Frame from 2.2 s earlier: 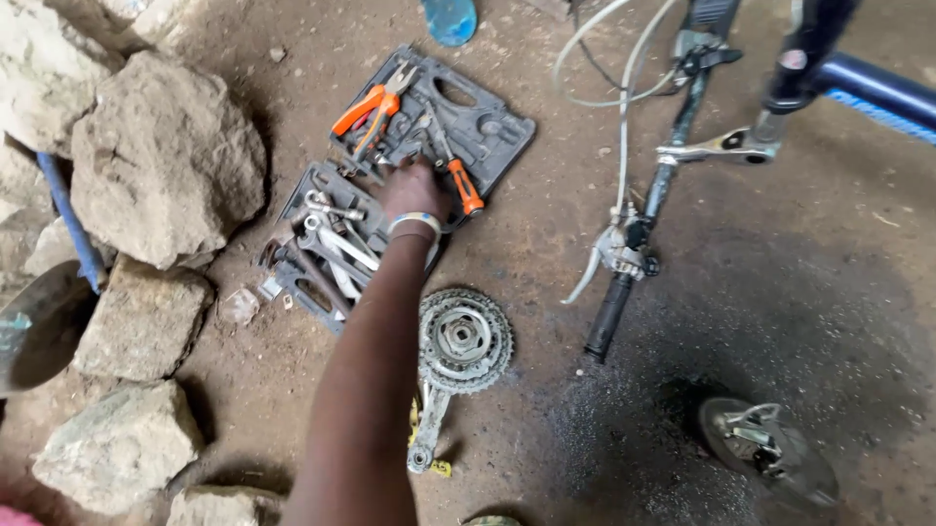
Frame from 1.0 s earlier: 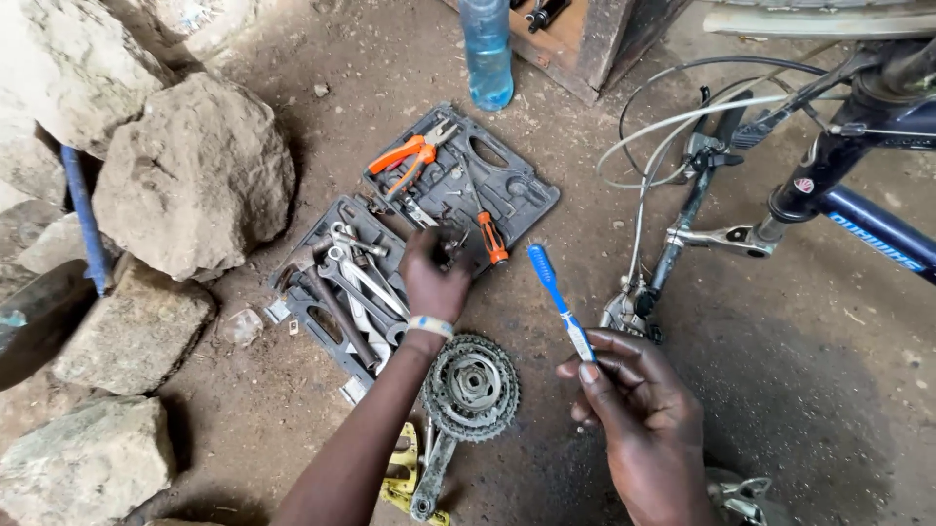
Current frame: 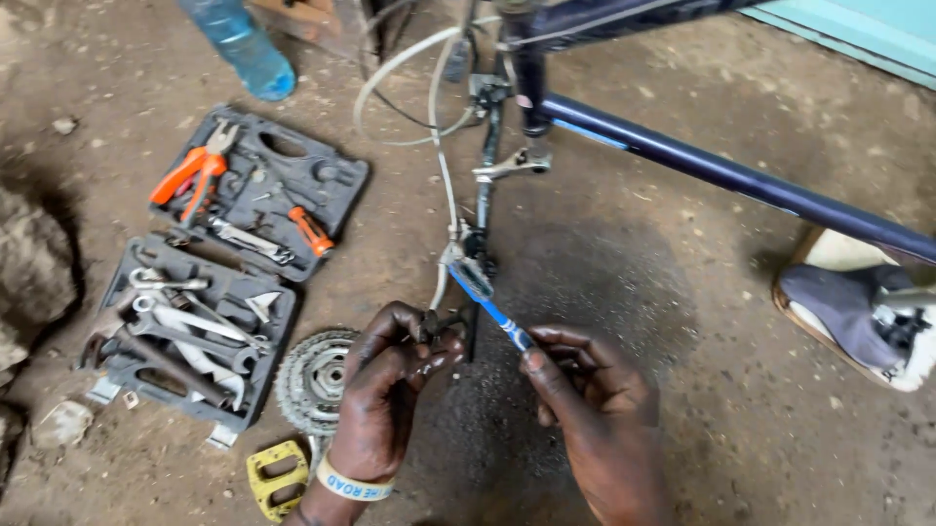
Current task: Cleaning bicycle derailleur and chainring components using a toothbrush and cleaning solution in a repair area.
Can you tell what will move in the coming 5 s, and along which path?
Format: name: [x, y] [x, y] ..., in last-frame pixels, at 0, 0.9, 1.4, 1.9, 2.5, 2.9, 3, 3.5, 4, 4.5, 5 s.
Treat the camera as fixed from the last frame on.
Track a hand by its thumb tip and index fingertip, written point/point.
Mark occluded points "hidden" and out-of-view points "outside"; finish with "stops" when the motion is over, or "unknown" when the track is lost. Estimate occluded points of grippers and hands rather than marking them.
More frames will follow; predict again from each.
blue and white toothbrush: [506, 324] [640, 409] [649, 430] [672, 415] [622, 413] [675, 406] [677, 426] [668, 423] [670, 424] [667, 415] [699, 414]
metal derailleur cage plate: [431, 327] [612, 441] [620, 449] [576, 440] [590, 439] [582, 438] [585, 435] [607, 450] [608, 442] [611, 438] [614, 449]
left hand: [424, 353]/[423, 342] outside/[621, 515] [622, 505]/[620, 497] [570, 487]/[570, 486] [580, 485]/[582, 473] [566, 477]/[576, 469] [566, 477]/[579, 459] [572, 481]/[596, 461] [577, 468]/[599, 454] [584, 466]/[604, 454] [559, 487]/[595, 455]
right hand: [534, 362]/[536, 336] [607, 461]/[607, 431] [626, 484]/[623, 470] [700, 429]/[687, 414] [678, 420]/[634, 386] [700, 427]/[694, 415] [700, 452]/[692, 439] [685, 441]/[693, 447] [696, 440]/[695, 439] [693, 436]/[695, 433] [717, 426]/[721, 425]

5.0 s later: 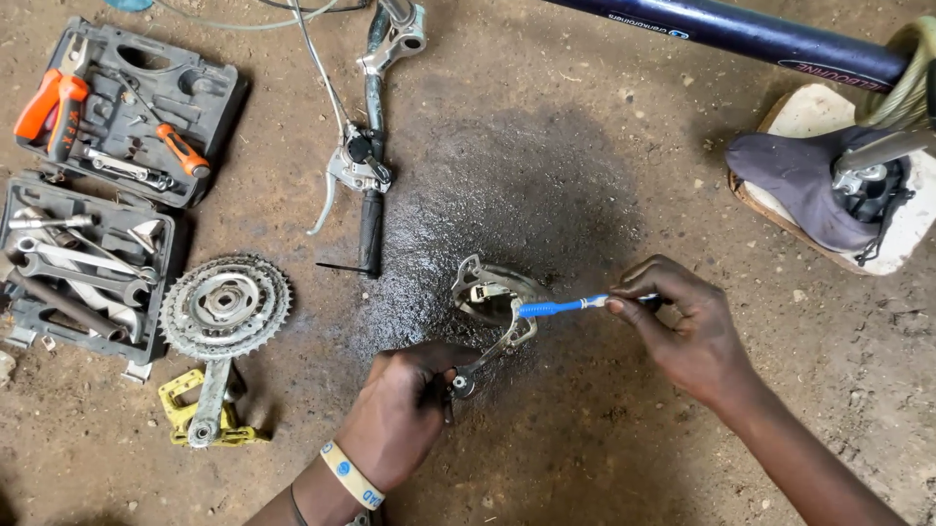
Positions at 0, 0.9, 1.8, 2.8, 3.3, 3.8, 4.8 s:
blue and white toothbrush: [588, 302] [562, 317] [562, 291] [562, 320] [574, 321] [575, 323] [583, 316]
metal derailleur cage plate: [496, 348] [484, 349] [457, 327] [479, 335] [495, 322] [495, 341] [500, 335]
left hand: [434, 391]/[472, 355] [449, 377]/[482, 356] [449, 353]/[454, 341] [471, 350]/[477, 341] [472, 345]/[483, 336] [476, 356]/[487, 349] [479, 360]/[487, 348]
right hand: [607, 314]/[609, 312] [597, 322]/[599, 324] [586, 298]/[591, 289] [600, 324]/[600, 324] [611, 325]/[612, 327] [619, 325]/[617, 321] [609, 342]/[609, 341]

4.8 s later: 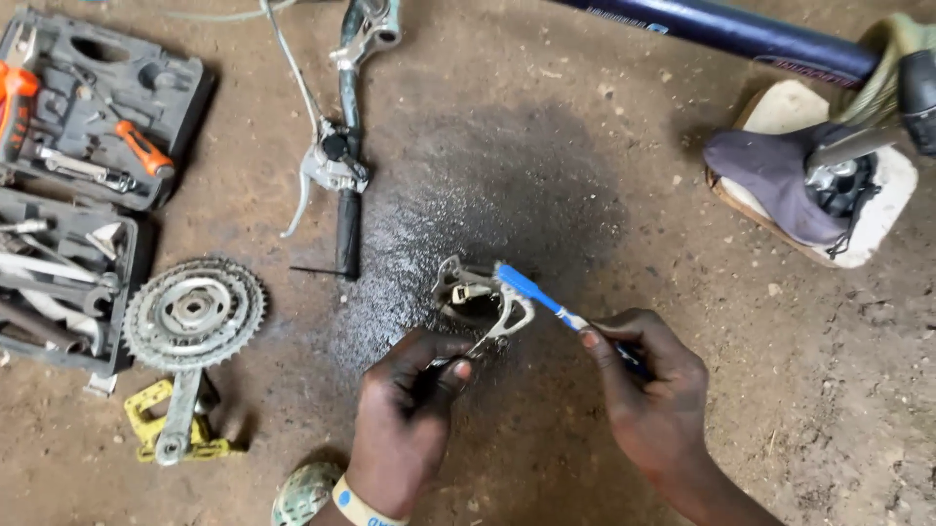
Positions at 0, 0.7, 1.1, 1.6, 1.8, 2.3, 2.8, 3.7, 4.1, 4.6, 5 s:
blue and white toothbrush: [567, 317] [569, 324] [572, 300] [515, 332] [429, 334] [234, 285] [253, 346] [413, 333] [538, 327] [515, 311] [771, 428]
metal derailleur cage plate: [484, 339] [476, 333] [502, 329] [502, 370] [433, 367] [206, 350] [203, 353] [315, 315] [384, 309] [446, 328] [570, 337]
left hand: [463, 364]/[471, 352] [457, 360]/[464, 344] [492, 360]/[498, 342] [474, 354]/[470, 343] [408, 348]/[403, 347] [191, 365]/[197, 353] [177, 376]/[176, 346] [286, 351]/[279, 329] [335, 331]/[353, 302] [414, 350]/[414, 338] [523, 364]/[534, 361]
right hand: [594, 343]/[595, 342] [596, 355]/[599, 361] [560, 347]/[559, 326] [514, 363]/[520, 371] [438, 364]/[436, 365] [247, 309]/[263, 300] [268, 356]/[281, 349] [414, 360]/[425, 369] [550, 331]/[565, 339] [543, 325]/[539, 308] [803, 458]/[835, 474]

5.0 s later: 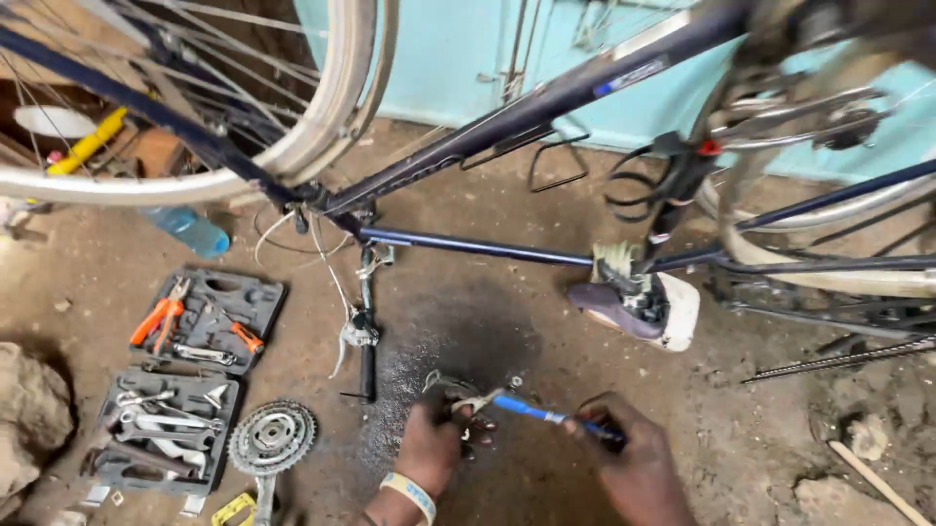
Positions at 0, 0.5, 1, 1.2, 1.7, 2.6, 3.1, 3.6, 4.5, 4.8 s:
blue and white toothbrush: [556, 418] [613, 441] [612, 430] [627, 417] [618, 415] [470, 404] [523, 398] [511, 432] [568, 418] [573, 425]
metal derailleur cage plate: [486, 399] [543, 430] [535, 428] [533, 426] [525, 435] [398, 408] [397, 415] [445, 432] [493, 430] [492, 432]
left hand: [468, 414]/[472, 411] [522, 435]/[535, 438] [507, 433]/[513, 443] [497, 433]/[510, 441] [491, 440]/[500, 454] [376, 428]/[384, 426] [400, 412]/[388, 417] [435, 422]/[430, 438] [480, 418]/[467, 438] [474, 418]/[474, 429]
right hand: [568, 427]/[579, 431] [632, 447]/[638, 451] [630, 439]/[636, 439] [639, 425]/[642, 428] [633, 424]/[646, 431] [485, 414]/[484, 419] [535, 408]/[543, 406] [535, 436]/[535, 434] [587, 431]/[587, 428] [587, 431]/[592, 428]

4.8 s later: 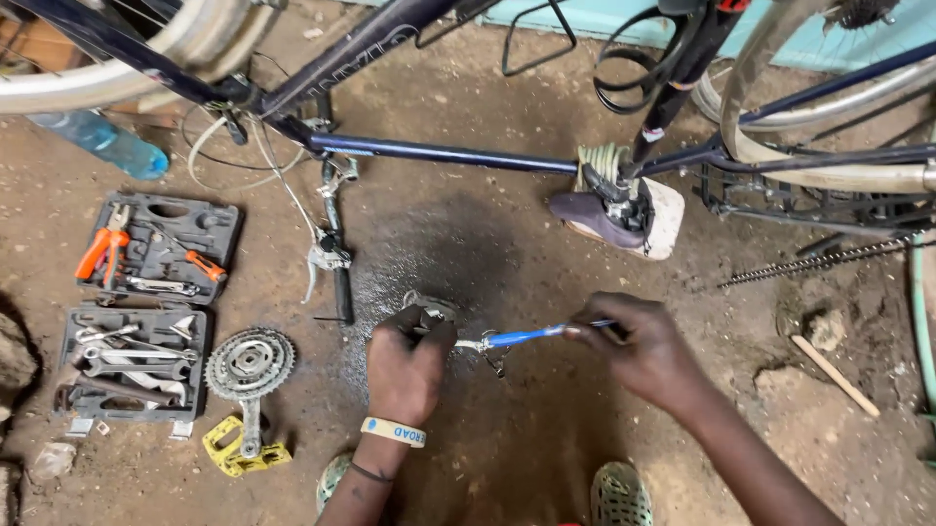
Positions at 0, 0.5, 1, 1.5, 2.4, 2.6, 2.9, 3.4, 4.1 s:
blue and white toothbrush: [550, 332] [533, 336] [536, 342] [570, 319] [452, 324] [460, 299] [507, 285] [499, 314] [543, 311]
metal derailleur cage plate: [467, 343] [467, 344] [474, 342] [459, 333] [358, 302] [362, 303] [382, 302] [419, 323] [476, 321]
left hand: [447, 332]/[448, 341] [454, 333]/[454, 345] [457, 329]/[457, 342] [439, 327]/[438, 341] [363, 307]/[365, 295] [362, 306]/[369, 298] [374, 309]/[383, 307] [407, 327]/[428, 318] [471, 319]/[473, 335]
right hand: [564, 336]/[570, 333] [557, 338]/[561, 336] [561, 344]/[564, 343] [586, 323]/[593, 323] [466, 313]/[466, 314] [468, 302]/[482, 299] [516, 295]/[523, 298] [514, 315]/[518, 312] [556, 316]/[559, 314]

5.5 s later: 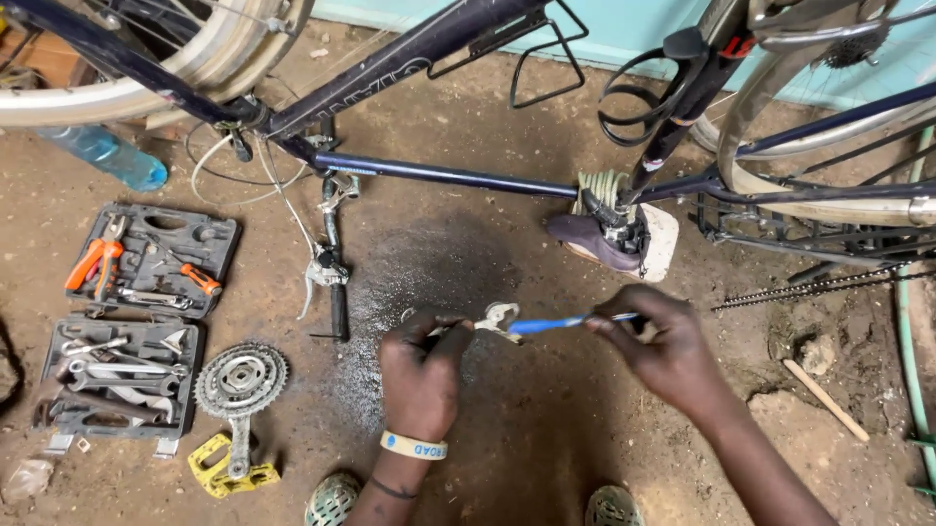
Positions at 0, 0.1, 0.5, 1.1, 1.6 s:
blue and white toothbrush: [573, 321] [547, 338] [563, 333] [572, 318] [560, 320]
left hand: [468, 328]/[477, 327] [475, 329]/[483, 329] [478, 336]/[486, 344] [470, 338]/[481, 336] [477, 334]/[486, 334]
right hand: [586, 327]/[588, 325] [569, 338]/[569, 334] [572, 339]/[578, 332] [581, 327]/[586, 327] [573, 328]/[578, 328]

